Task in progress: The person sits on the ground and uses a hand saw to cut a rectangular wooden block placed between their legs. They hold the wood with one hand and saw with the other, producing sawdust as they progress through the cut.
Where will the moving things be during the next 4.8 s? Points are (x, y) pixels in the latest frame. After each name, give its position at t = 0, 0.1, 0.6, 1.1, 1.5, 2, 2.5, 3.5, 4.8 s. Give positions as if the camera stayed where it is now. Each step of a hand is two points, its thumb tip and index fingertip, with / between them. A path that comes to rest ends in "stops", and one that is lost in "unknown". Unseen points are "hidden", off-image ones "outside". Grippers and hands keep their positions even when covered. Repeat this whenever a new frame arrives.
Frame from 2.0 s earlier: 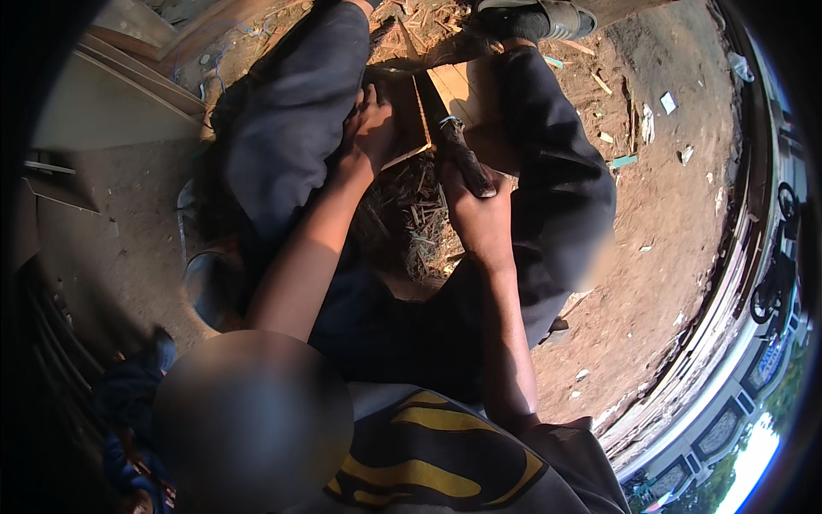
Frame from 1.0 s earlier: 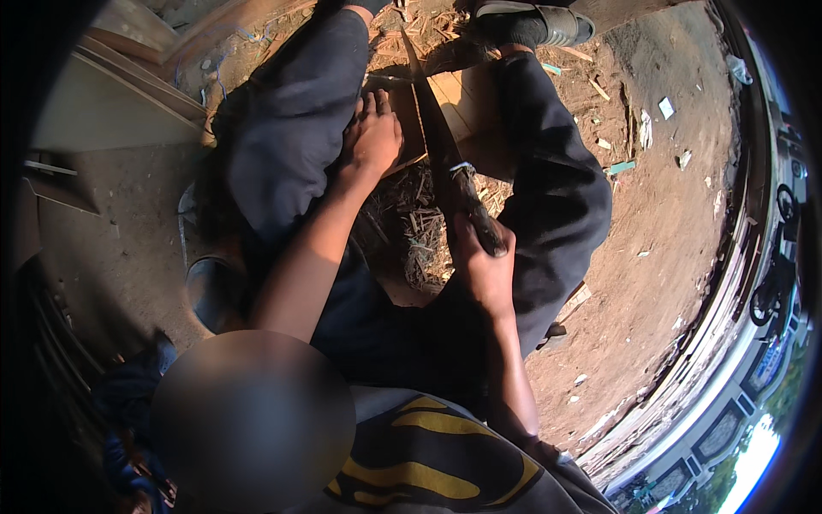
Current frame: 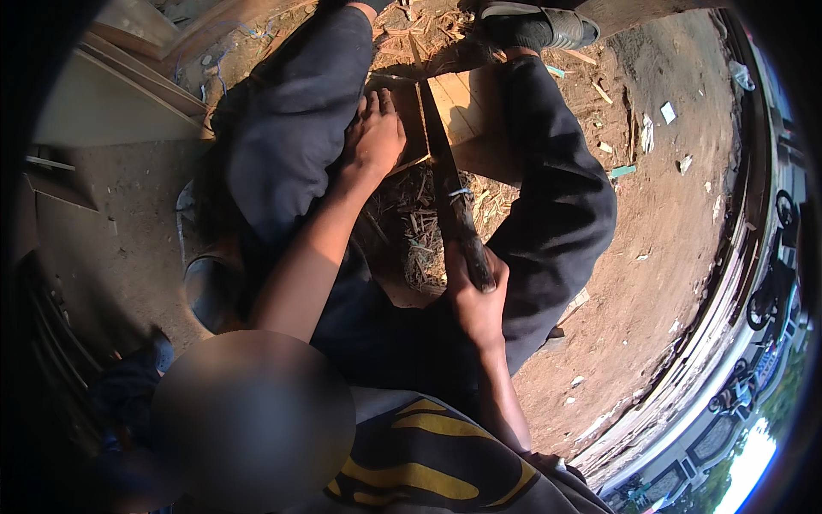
hand saw with wooden handle: (448, 173) (448, 215) (452, 227) (446, 214) (444, 194) (446, 208) (444, 214) (445, 222) (442, 135)
right hand: (453, 252)/(452, 260) (456, 297)/(453, 301) (458, 308)/(457, 311) (457, 292)/(454, 296) (452, 271)/(449, 275) (454, 285)/(451, 288) (449, 291)/(447, 292) (451, 299)/(448, 300) (449, 212)/(448, 224)

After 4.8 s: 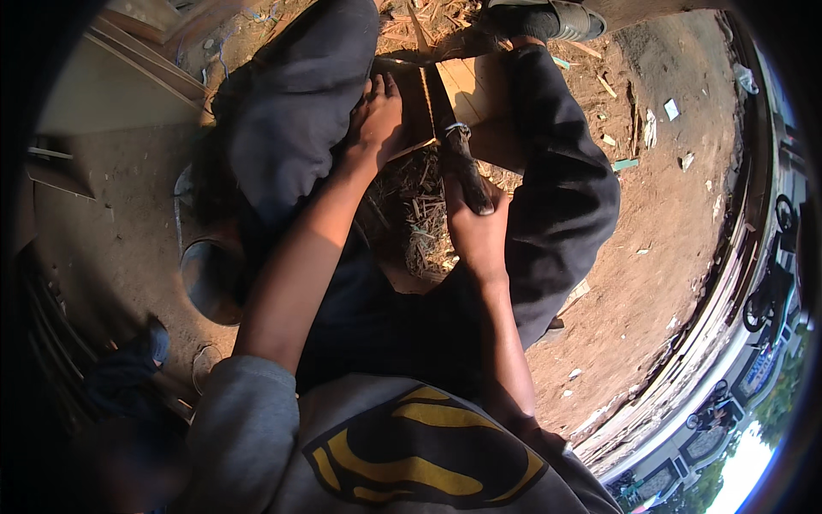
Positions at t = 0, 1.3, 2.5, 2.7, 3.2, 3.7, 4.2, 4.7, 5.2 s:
hand saw with wooden handle: (446, 118) (446, 168) (580, 112) (526, 132) (508, 173) (497, 167) (474, 164) (472, 164) (466, 190)
rectangular wooden block: (434, 102) (427, 103) (414, 118) (418, 135) (430, 134) (424, 112) stops
left hand: (391, 108)/(383, 83) (389, 103)/(380, 77) (385, 147)/(401, 118) (404, 155)/(431, 138) (388, 139)/(386, 127) (376, 128)/(398, 109) (388, 134)/(414, 94) (403, 126)/(416, 101) (402, 119)/(414, 95)
right hand: (451, 195)/(450, 208) (452, 244)/(453, 255) (579, 235)/(565, 245) (540, 261)/(535, 282) (506, 279)/(501, 293) (501, 268)/(496, 284) (477, 253)/(471, 263) (469, 253)/(465, 263) (458, 270)/(456, 278)

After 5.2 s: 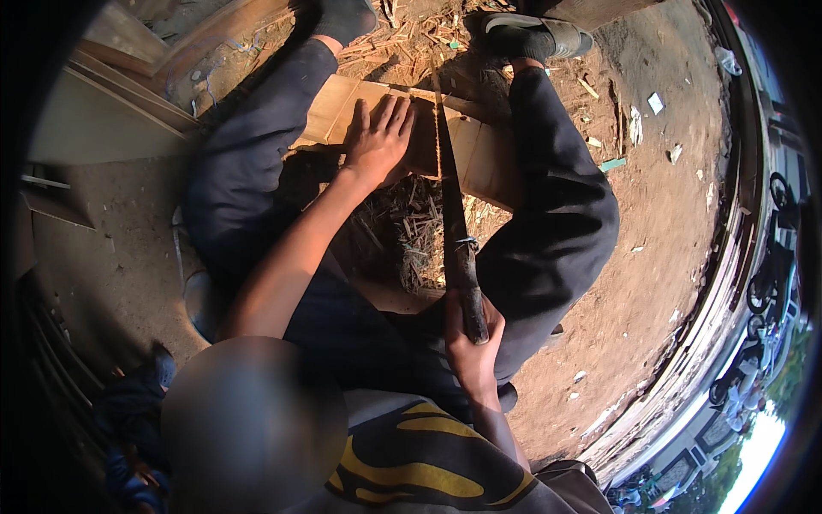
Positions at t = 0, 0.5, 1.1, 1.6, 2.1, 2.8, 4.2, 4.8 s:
hand saw with wooden handle: (455, 209) (452, 196) (456, 146) (454, 136) (453, 144) (457, 186) (455, 198) (455, 140)
left hand: (393, 140)/(403, 116) (388, 141)/(403, 112) (415, 113)/(405, 113) (407, 111)/(408, 88) (409, 106)/(404, 88) (413, 102)/(406, 90) (411, 102)/(405, 89) (406, 103)/(402, 88)
right hand: (451, 287)/(450, 295) (453, 273)/(450, 285) (458, 224)/(456, 236) (455, 210)/(453, 226) (451, 222)/(451, 231) (458, 260)/(454, 275) (453, 273)/(451, 285) (458, 218)/(457, 237)

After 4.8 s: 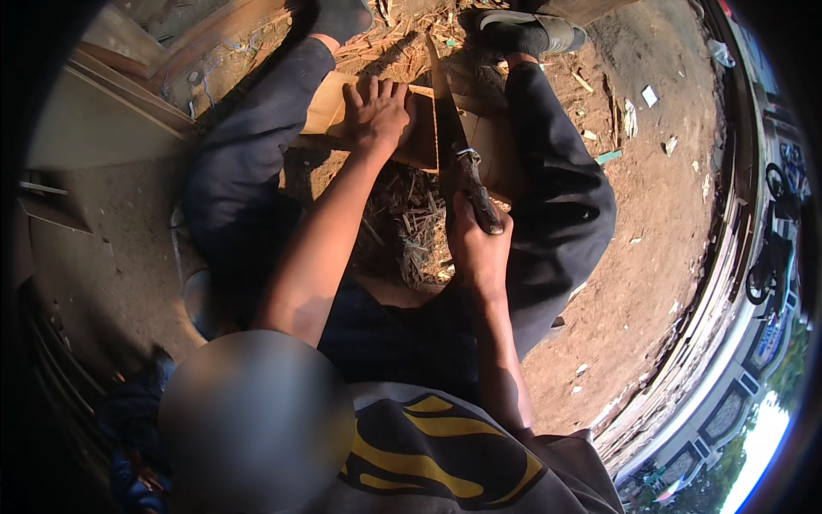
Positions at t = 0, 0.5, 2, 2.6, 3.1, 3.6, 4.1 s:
hand saw with wooden handle: (453, 135) (445, 136) (449, 150) (457, 181) (458, 160) (451, 138) (450, 130)
right hand: (458, 211)/(457, 230) (453, 212)/(451, 229) (455, 224)/(452, 238) (452, 258)/(450, 267) (458, 236)/(455, 251) (453, 213)/(452, 229) (450, 207)/(449, 225)

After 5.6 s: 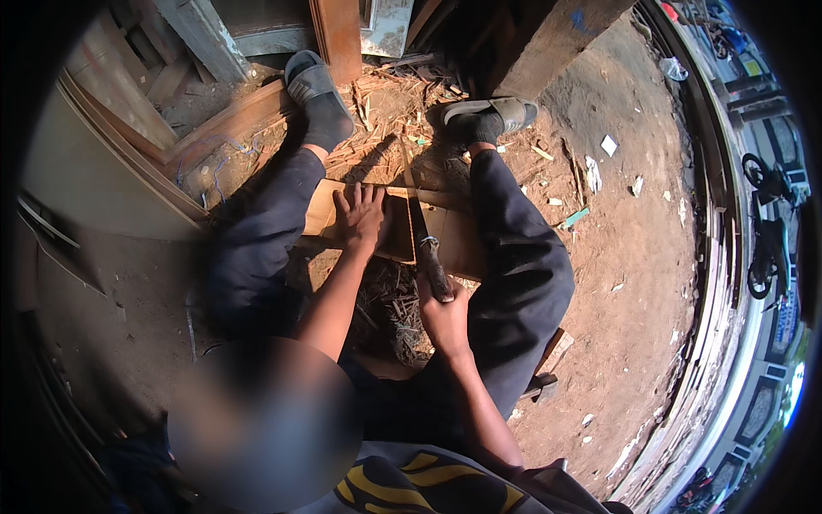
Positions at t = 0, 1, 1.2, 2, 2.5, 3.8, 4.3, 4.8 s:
hand saw with wooden handle: (419, 224) (423, 240) (428, 264) (427, 271) (430, 286) (427, 261) (454, 201) (558, 206)
rectangular wooden block: (392, 224) (396, 224) (397, 224) (397, 224) (396, 225) (397, 227) (392, 224) (411, 224)
right hand: (425, 287)/(426, 302) (429, 302)/(430, 317) (434, 326)/(433, 336) (431, 334)/(431, 343) (431, 349)/(430, 353) (433, 324)/(432, 335) (473, 250)/(470, 263) (577, 319)/(560, 354)

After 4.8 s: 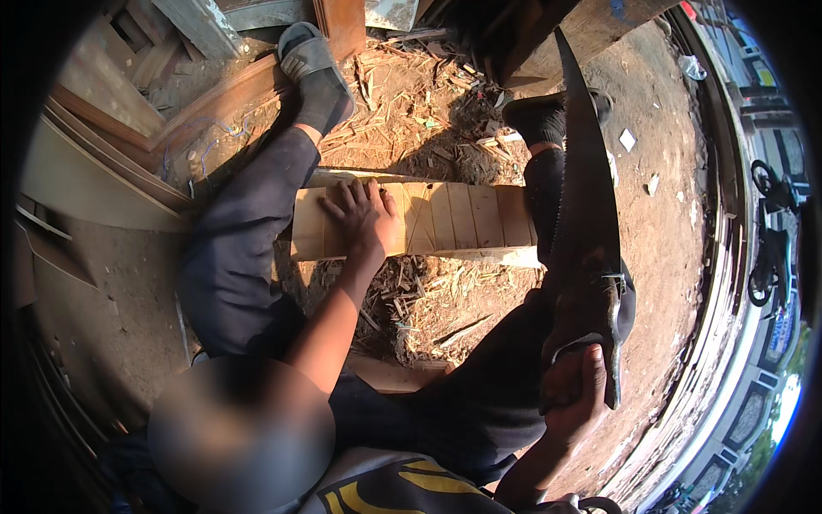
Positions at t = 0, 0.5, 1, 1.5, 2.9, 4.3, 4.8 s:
hand saw with wooden handle: (588, 216) (505, 251) (494, 252) (483, 253) (485, 256) (525, 279) (545, 284)
rectangular wooden block: (414, 217) (418, 211) (423, 217) (422, 228) (419, 234) (425, 223) (416, 219)
left hand: (384, 194)/(368, 182) (405, 248)/(366, 187) (366, 228)/(382, 201) (362, 282)/(381, 221) (365, 290)/(365, 211) (431, 279)/(461, 202) (424, 259)/(458, 202)
right hand: (599, 347)/(577, 383) (515, 333)/(510, 347) (501, 336)/(496, 349) (489, 329)/(484, 342) (487, 328)/(482, 338) (521, 350)/(516, 366) (531, 353)/(524, 367)

